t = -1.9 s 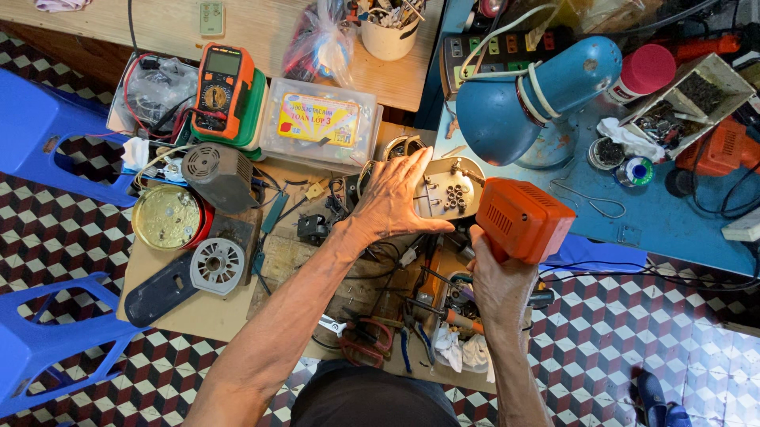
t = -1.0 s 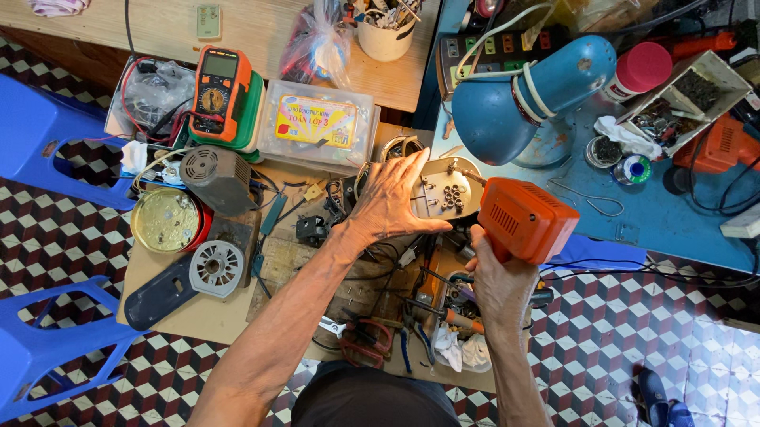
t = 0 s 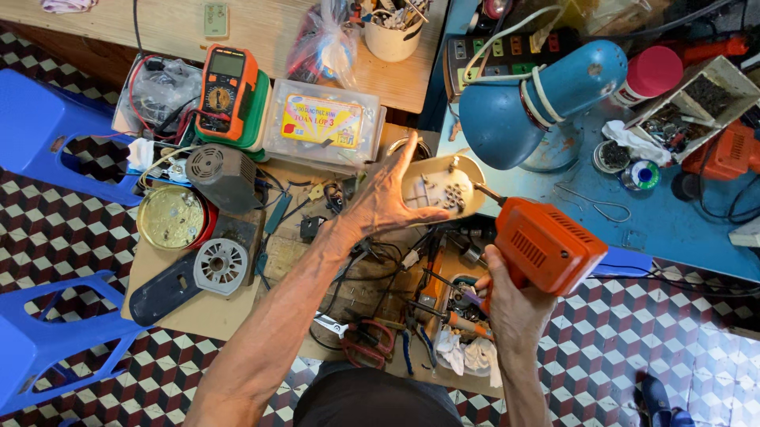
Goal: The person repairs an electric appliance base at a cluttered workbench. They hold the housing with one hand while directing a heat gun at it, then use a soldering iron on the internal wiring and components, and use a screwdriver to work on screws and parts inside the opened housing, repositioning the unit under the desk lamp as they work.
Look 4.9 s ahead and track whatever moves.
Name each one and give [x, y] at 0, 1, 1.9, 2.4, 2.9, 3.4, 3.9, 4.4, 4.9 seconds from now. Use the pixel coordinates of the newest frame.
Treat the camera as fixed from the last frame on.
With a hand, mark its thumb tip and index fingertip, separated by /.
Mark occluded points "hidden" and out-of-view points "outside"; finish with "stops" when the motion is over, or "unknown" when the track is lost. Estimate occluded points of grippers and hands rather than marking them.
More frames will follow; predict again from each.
orange soldering gun: [549, 246] [532, 225] [531, 224] [528, 226] [527, 226] [525, 225] [522, 224] [524, 233] [526, 231]
left hand: [441, 218]/[409, 136] [430, 179]/[426, 161] [419, 172]/[426, 163] [417, 173]/[425, 164] [416, 172]/[425, 164] [417, 172]/[426, 163] [417, 173]/[425, 163] [451, 162]/[438, 164] [458, 164]/[443, 166]
right hand: [491, 252]/[504, 246] [485, 239]/[491, 232] [481, 237]/[488, 233] [478, 239]/[483, 238] [479, 241]/[482, 239] [478, 239]/[483, 239] [476, 240]/[483, 236] [479, 247]/[483, 247] [480, 241]/[482, 245]

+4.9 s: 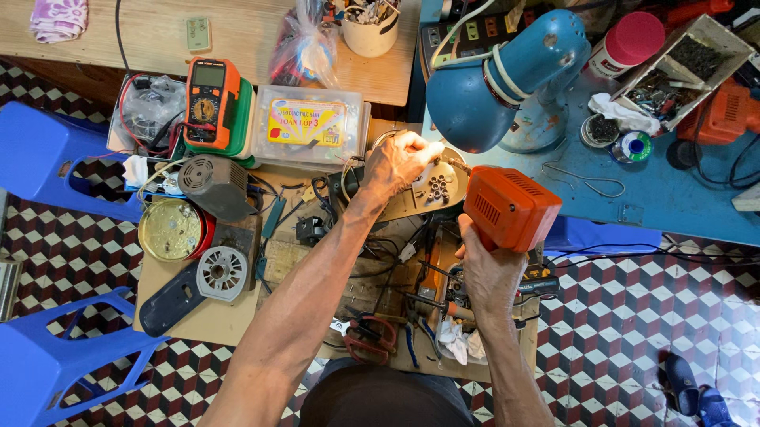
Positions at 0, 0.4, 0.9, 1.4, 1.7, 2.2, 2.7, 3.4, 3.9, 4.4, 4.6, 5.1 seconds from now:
orange soldering gun: [512, 209] [506, 206] [502, 205] [505, 206] [502, 209] [491, 212] [488, 212] [681, 268] [681, 225] [688, 220] stops
orange-handled soldering iron: [457, 311] [457, 311] [457, 311] [457, 311] [457, 311] [457, 311] [457, 311] [457, 311] [457, 311] [457, 311] [457, 311] [492, 347]
left hand: [440, 148]/[427, 152] [438, 148]/[427, 153] [437, 148]/[427, 154] [438, 149]/[426, 157] [437, 148]/[425, 159] [435, 148]/[424, 157] [434, 149]/[424, 156] [421, 185]/[400, 147] [422, 195]/[399, 150] [427, 222]/[406, 147] [416, 237]/[398, 149] [398, 240]/[403, 151]
right hand: [466, 223]/[469, 228] [460, 222]/[465, 226] [459, 225]/[468, 223] [461, 225]/[470, 223] [461, 230]/[469, 226] [454, 234]/[468, 221] [449, 242]/[452, 228] [661, 290]/[701, 293] [637, 244]/[672, 258] [559, 309]/[551, 309] [467, 330]/[460, 334] [499, 337]/[500, 339]

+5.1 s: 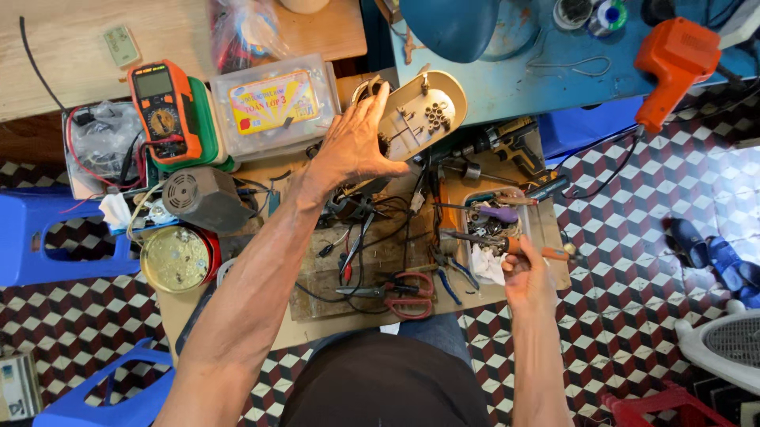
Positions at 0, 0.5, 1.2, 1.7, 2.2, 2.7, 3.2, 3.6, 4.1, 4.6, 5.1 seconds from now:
beige plastic appliance housing: [418, 116] [415, 115] [411, 120] [413, 118] [413, 121] [385, 130] [381, 132] stops
orange-handled soldering iron: [520, 247] [536, 153] [474, 147] [469, 148] [471, 154] [479, 141] [461, 153] [460, 152] [461, 151] [455, 151] [453, 151]
left hand: [404, 173]/[380, 83] [405, 165]/[375, 80] [403, 172]/[372, 86] [405, 171]/[374, 86] [403, 174]/[373, 88] [376, 182]/[352, 100] [374, 186]/[348, 101] [374, 191]/[346, 107] [373, 188]/[344, 102] stops
right hand: [524, 235]/[525, 237] [533, 156]/[542, 141] [463, 151]/[470, 135] [454, 157]/[463, 139] [459, 161]/[467, 144] [475, 149]/[479, 127] [458, 163]/[458, 139] [453, 168]/[447, 151] [458, 160]/[459, 139] [450, 162]/[453, 138] [448, 162]/[453, 138]

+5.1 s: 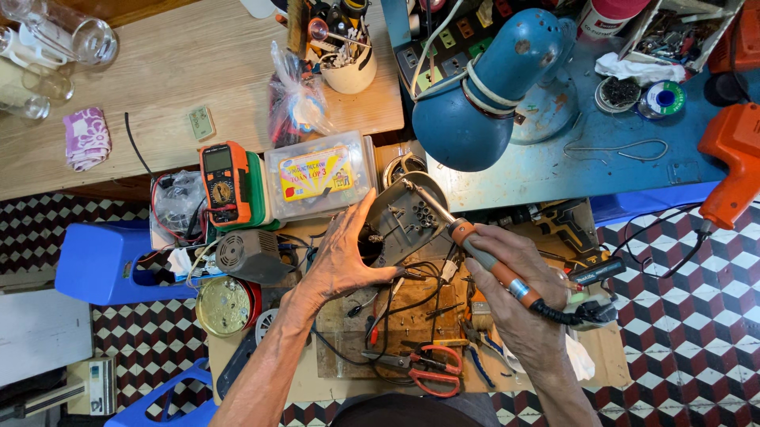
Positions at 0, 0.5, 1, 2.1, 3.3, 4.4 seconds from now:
beige plastic appliance housing: [406, 218] [408, 215] [449, 184] [456, 183] stops
orange-handled soldering iron: [480, 250] [483, 252] [492, 234] [474, 221] [469, 225] [476, 222]
left hand: [396, 275]/[370, 190] [400, 272]/[373, 186] [460, 227]/[406, 154] [479, 220]/[412, 159] [472, 220]/[414, 161] [485, 225]/[417, 164]
right hand: [470, 269]/[476, 245] [471, 270]/[476, 246] [477, 240]/[491, 222] [461, 223]/[473, 207] [455, 229]/[472, 213] [463, 225]/[477, 211]

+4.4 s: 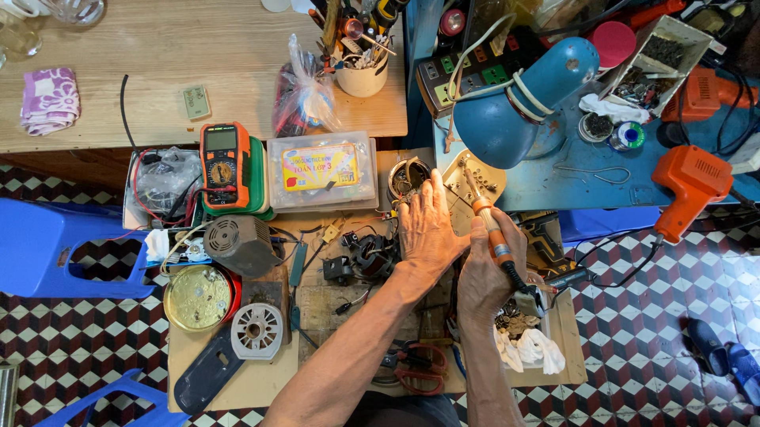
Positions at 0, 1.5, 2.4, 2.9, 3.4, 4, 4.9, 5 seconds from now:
beige plastic appliance housing: [468, 192] [473, 194] [484, 213] [470, 198] [455, 194] stops
orange-handled soldering iron: [489, 222] [490, 221] [575, 262] [586, 220] [559, 193] stops
left hand: [486, 229]/[431, 170] [480, 220]/[434, 176] [484, 264]/[448, 188] [464, 242]/[439, 167] [440, 233]/[426, 165] stops
right hand: [478, 223]/[490, 213] [479, 220]/[492, 212] [567, 258]/[581, 253] [589, 219]/[589, 209] [562, 187]/[559, 183] stops

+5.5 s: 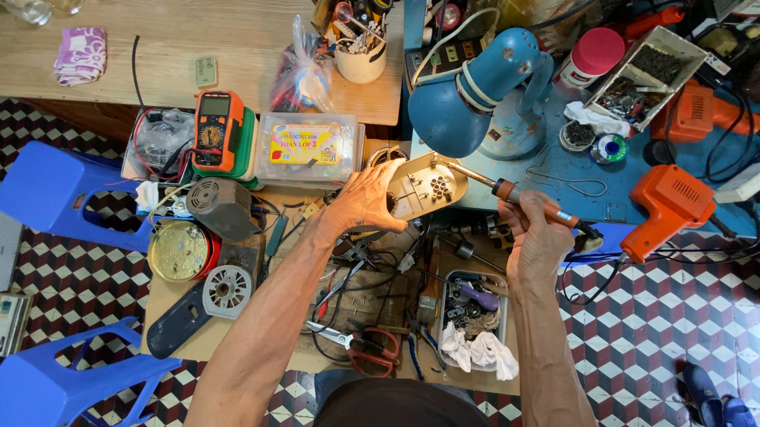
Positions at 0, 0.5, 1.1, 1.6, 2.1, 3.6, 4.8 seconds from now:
beige plastic appliance housing: [423, 187] [424, 188] [424, 187] [424, 187] [423, 188] [452, 212] [450, 211]
orange-handled soldering iron: [524, 199] [520, 200] [518, 199] [517, 202] [522, 202] [590, 150] [595, 138]
left hand: [402, 228]/[399, 157] [402, 230]/[398, 158] [402, 230]/[398, 159] [401, 231]/[398, 159] [402, 231]/[398, 158] [443, 261]/[428, 176] [438, 265]/[425, 180]
right hand: [527, 196]/[529, 192] [523, 195]/[525, 193] [522, 197]/[523, 193] [519, 199]/[522, 196] [527, 198]/[530, 193] [591, 160]/[592, 138] [602, 149]/[598, 133]

